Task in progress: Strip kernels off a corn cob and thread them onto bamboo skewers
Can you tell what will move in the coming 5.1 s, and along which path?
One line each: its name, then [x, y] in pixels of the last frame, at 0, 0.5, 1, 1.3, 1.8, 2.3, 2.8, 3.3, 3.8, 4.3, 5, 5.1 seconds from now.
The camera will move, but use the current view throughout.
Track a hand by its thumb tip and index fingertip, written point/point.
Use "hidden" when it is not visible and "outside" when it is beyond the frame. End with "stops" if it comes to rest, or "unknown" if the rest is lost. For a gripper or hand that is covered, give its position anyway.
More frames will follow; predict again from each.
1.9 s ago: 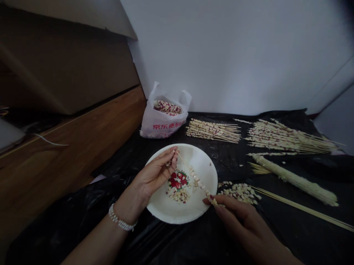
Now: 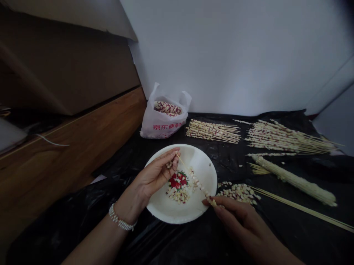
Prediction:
left hand: [175, 156]/[176, 150] [179, 158]/[181, 154] [180, 174]/[185, 152] [173, 159]/[176, 149] [173, 157]/[176, 149] [176, 158]/[176, 151] [174, 155]/[175, 150] [174, 154]/[174, 150] [175, 154]/[177, 150] [180, 159]/[181, 156] [188, 169]/[189, 165] [189, 170]/[190, 166]

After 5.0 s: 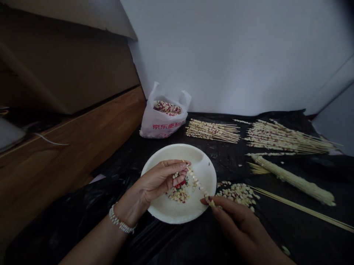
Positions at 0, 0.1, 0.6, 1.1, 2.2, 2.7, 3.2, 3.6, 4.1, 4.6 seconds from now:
bamboo skewer with corn kernels: [199, 185] [199, 185] [198, 176] [197, 179] [196, 180] [194, 181] [194, 181] [194, 181] [195, 182] [198, 180]
left hand: [187, 168]/[188, 165] [188, 169]/[190, 166] [174, 166]/[176, 148] [167, 151]/[171, 150] [171, 154]/[174, 147] [172, 153]/[174, 147] [173, 155]/[175, 149] [175, 156]/[176, 150] [176, 157]/[176, 152] [182, 163]/[186, 159]
right hand: [213, 209]/[196, 203] [212, 207]/[197, 204] [215, 204]/[203, 207] [215, 207]/[200, 206] [212, 207]/[198, 206] [212, 208]/[197, 206] [212, 207]/[197, 208] [212, 207]/[197, 207] [212, 209]/[197, 208] [213, 206]/[202, 210]

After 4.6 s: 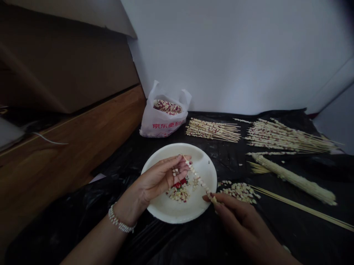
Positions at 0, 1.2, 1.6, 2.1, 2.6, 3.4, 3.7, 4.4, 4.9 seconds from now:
left hand: [182, 162]/[186, 158] [173, 153]/[176, 148] [173, 153]/[176, 148] [172, 153]/[175, 148] [174, 154]/[176, 150] [176, 155]/[178, 152] [181, 160]/[184, 158] [175, 163]/[178, 148] [171, 153]/[174, 147]
right hand: [214, 205]/[203, 209] [213, 208]/[198, 208] [212, 208]/[198, 208] [212, 208]/[198, 208] [212, 207]/[198, 208] [213, 209]/[198, 209] [212, 209]/[198, 207] [215, 204]/[201, 202] [213, 206]/[199, 205]

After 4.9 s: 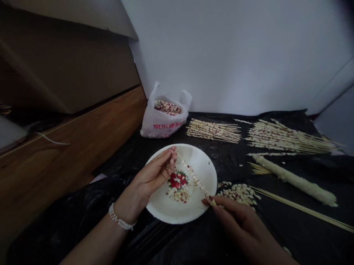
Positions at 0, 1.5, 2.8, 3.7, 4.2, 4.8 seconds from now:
left hand: [171, 154]/[174, 148] [176, 155]/[176, 150] [176, 157]/[178, 154] [171, 162]/[173, 149] [168, 157]/[172, 150] [183, 167]/[186, 155]
right hand: [213, 207]/[199, 206] [212, 208]/[199, 209] [213, 208]/[201, 216] [213, 206]/[205, 214] [213, 207]/[199, 204] [214, 205]/[203, 208]

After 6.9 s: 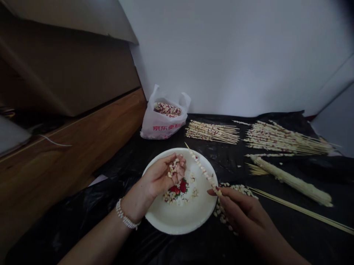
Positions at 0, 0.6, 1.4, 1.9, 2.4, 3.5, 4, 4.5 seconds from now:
bamboo skewer with corn kernels: [204, 171] [199, 176] [194, 180] stops
handful of corn kernels: [174, 168] [165, 172] [165, 168] [165, 168] [165, 169] [167, 171] [168, 169] hidden
left hand: [180, 156]/[180, 155] [173, 155]/[174, 154] [171, 157]/[173, 149] [171, 154]/[172, 150] [171, 156]/[173, 151] [172, 162]/[173, 152] [176, 160]/[178, 149] unknown
right hand: [218, 196]/[204, 191] [214, 202]/[200, 201] [211, 205]/[198, 204] [211, 207]/[199, 207] [212, 207]/[198, 205] stops

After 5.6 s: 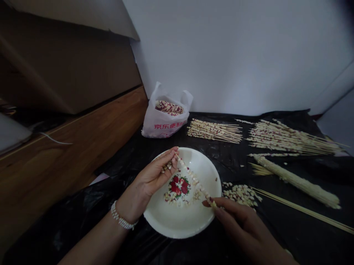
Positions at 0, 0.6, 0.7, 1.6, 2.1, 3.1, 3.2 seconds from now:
left hand: [171, 160]/[173, 149] [176, 157]/[176, 150] [177, 155]/[179, 150] [179, 161]/[181, 152] [172, 160]/[175, 150] [175, 157]/[175, 148] [175, 156]/[175, 148]

